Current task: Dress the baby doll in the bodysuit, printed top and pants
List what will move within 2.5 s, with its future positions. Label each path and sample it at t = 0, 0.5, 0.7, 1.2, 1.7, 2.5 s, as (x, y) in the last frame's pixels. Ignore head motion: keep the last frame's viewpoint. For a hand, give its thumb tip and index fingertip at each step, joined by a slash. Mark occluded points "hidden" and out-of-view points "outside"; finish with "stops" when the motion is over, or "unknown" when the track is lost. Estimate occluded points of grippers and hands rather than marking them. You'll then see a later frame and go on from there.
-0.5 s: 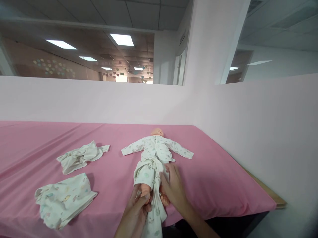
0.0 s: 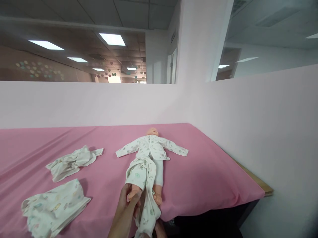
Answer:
white printed baby pants: (148, 184) (150, 183) (154, 168) (158, 177) (162, 180) (157, 180)

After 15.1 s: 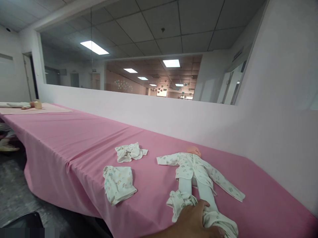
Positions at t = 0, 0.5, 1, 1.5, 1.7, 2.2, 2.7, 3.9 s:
white printed baby pants: (201, 213) (202, 212) (206, 218) (196, 216) (198, 211) (197, 207) (197, 193) (195, 200)
left hand: (221, 237)/(211, 207) (217, 232)/(211, 211) (201, 222)/(201, 201) (179, 202)/(181, 197) (191, 196)/(187, 188) (183, 179)/(187, 173) (185, 162)/(185, 156) (186, 172)/(179, 176)

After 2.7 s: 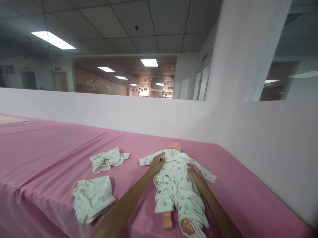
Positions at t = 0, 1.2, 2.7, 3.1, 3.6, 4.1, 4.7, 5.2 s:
white printed baby pants: (178, 185) (175, 192) (178, 188) (178, 188) (178, 186) (177, 187) (177, 187) (179, 193)
left hand: (165, 158)/(165, 152) (166, 168)/(160, 173) (162, 159)/(162, 164) (165, 161)/(162, 163) (158, 152)/(158, 156) (161, 154)/(157, 159) (169, 160)/(168, 160) (192, 176)/(192, 177)
right hand: (188, 167)/(187, 163) (171, 170)/(174, 176) (174, 160)/(173, 164) (175, 162)/(176, 165) (173, 157)/(173, 159) (165, 158)/(164, 158) (189, 163)/(188, 167) (195, 168)/(195, 171)

